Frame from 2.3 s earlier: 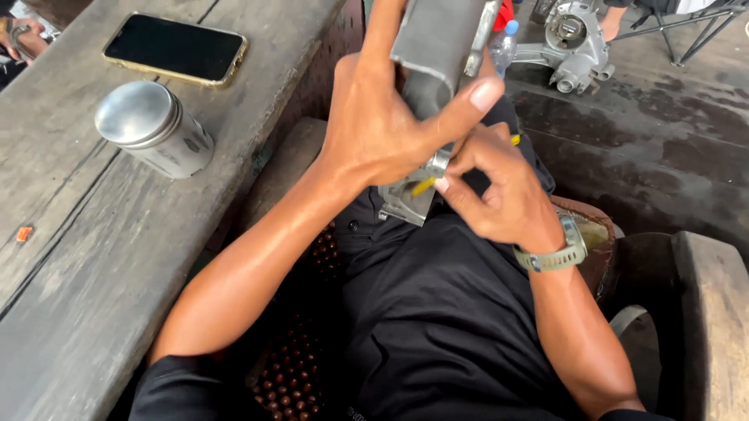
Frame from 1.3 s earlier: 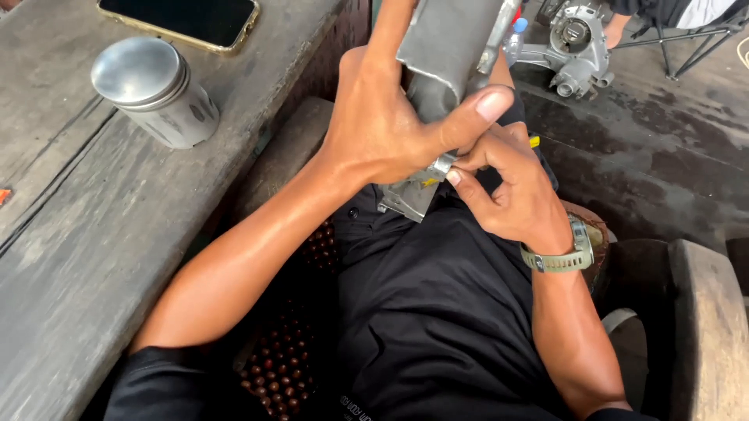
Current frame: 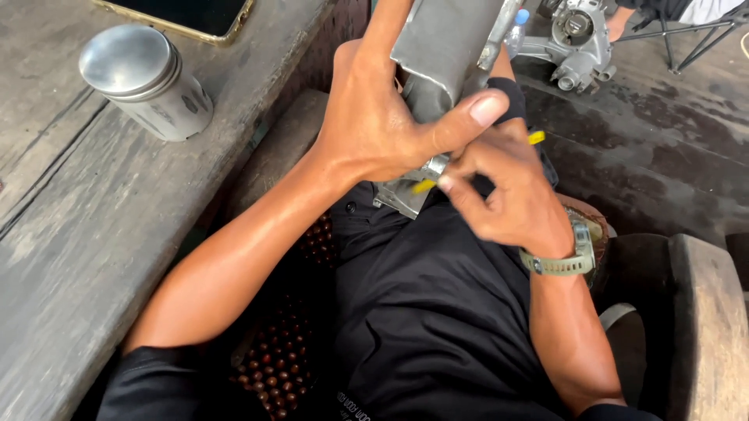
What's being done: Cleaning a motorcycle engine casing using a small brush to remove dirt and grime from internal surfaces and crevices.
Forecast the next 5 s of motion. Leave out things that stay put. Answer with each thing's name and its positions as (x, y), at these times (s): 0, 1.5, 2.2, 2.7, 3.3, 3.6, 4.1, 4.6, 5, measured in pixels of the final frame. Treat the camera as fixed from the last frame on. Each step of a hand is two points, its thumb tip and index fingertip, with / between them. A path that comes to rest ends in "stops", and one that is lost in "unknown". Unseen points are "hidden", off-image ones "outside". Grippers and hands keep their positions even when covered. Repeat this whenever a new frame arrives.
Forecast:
silver metal engine casing half: (439, 84) (445, 86) (437, 84) (434, 83) (437, 81) (437, 80) (429, 72) stops
small yellow brush: (449, 174) (453, 177) (446, 179) (439, 178) (452, 164) (442, 165) (436, 161) stops
left hand: (491, 98)/outside (503, 100)/outside (490, 95)/outside (487, 88)/(448, 4) (493, 86)/outside (495, 80)/outside (485, 63)/(439, 17) (479, 58)/(438, 21) (478, 60)/(434, 19)
right hand: (447, 177)/(459, 187) (451, 178)/(466, 189) (436, 179)/(460, 190) (431, 181)/(455, 190) (447, 165)/(468, 174) (434, 168)/(456, 179) (424, 168)/(445, 177) (425, 164)/(443, 173) (427, 162)/(448, 171)

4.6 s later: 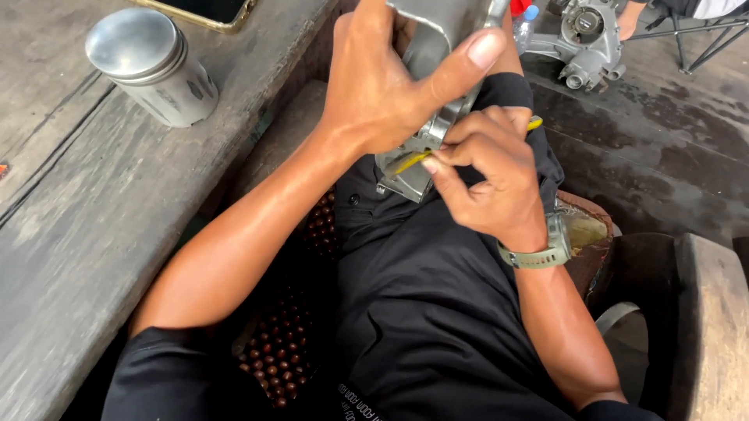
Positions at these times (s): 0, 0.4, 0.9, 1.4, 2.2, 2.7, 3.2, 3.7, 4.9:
left hand: (487, 46)/(445, 8) (486, 49)/(442, 7) (483, 42)/(444, 6) (495, 52)/(450, 9) (497, 39)/(453, 8) (500, 29)/(427, 35) (499, 34)/(441, 24) (500, 28)/(416, 35) (503, 30)/(436, 25)

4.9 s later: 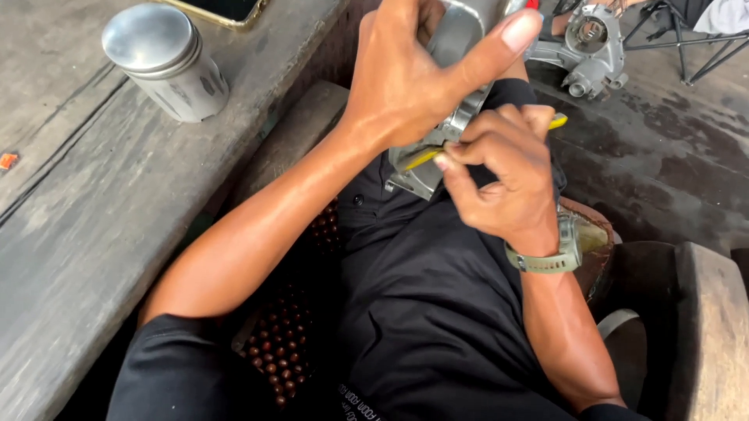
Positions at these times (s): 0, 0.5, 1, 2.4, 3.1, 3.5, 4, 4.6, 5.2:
silver metal engine casing half: (456, 51) (448, 56) (457, 68) (489, 57) (478, 65) (489, 79) (486, 79) (492, 75) (491, 71)
small yellow brush: (452, 147) (503, 129) (531, 117) (699, 83) (718, 93) outside outside outside outside
left hand: (519, 35)/(451, 28) (502, 31)/(432, 30) (495, 28)/(440, 21) outside/(320, 7) (291, 11)/outside (299, 10)/outside outside (296, 4)/outside (295, 3)/outside
right hand: (439, 151)/(459, 166) (489, 131)/(509, 144) (529, 115)/(542, 121) (681, 97)/(681, 101) (699, 111)/(697, 106) (739, 123)/(734, 115) (734, 119)/(726, 108) (743, 112)/(734, 104) (737, 115)/(727, 97)

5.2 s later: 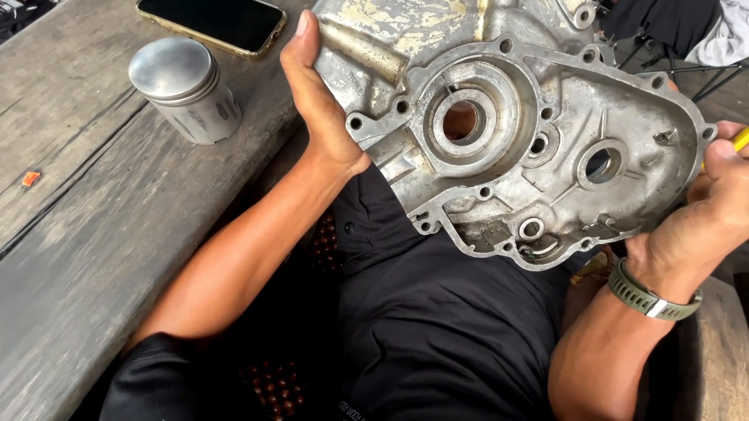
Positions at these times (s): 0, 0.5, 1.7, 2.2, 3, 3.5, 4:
small yellow brush: (740, 140) hidden outside outside (748, 132) (731, 142) (733, 144)
left hand: (303, 48)/(313, 13) (315, 77)/(316, 46) (313, 38)/(357, 48) (317, 37)/(374, 23) (319, 46)/(355, 49) (310, 59)/(326, 80) (312, 57)/(354, 55)
right hand: (719, 149)/(708, 131) (722, 153)/(720, 130) (737, 146)/(734, 128) (731, 142)/(741, 137) (724, 143)/(724, 138) (709, 152)/(704, 145) (708, 152)/(708, 145)

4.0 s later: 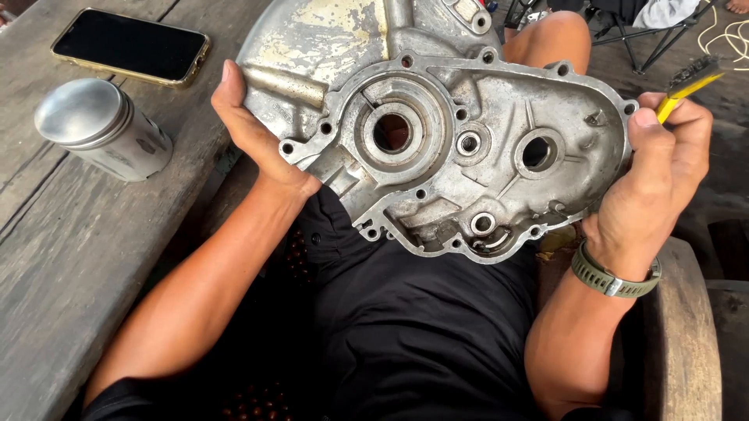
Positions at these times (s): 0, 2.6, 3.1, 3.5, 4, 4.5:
silver metal engine casing half: (423, 111) (439, 108) (444, 109) (437, 113) (426, 104) (426, 101)
small yellow brush: (667, 108) hidden (707, 156) (705, 152) (689, 142) (697, 144)
left hand: (229, 67)/(275, 61) (218, 123)/(220, 75) (253, 165)/(267, 91) (245, 159)/(256, 91) (236, 134)/(255, 95) (205, 101)/(249, 39)
right hand: (645, 119)/(646, 112) (730, 179)/(702, 153) (691, 157)/(677, 137) (685, 152)/(674, 133) (677, 144)/(655, 130) (686, 148)/(663, 128)

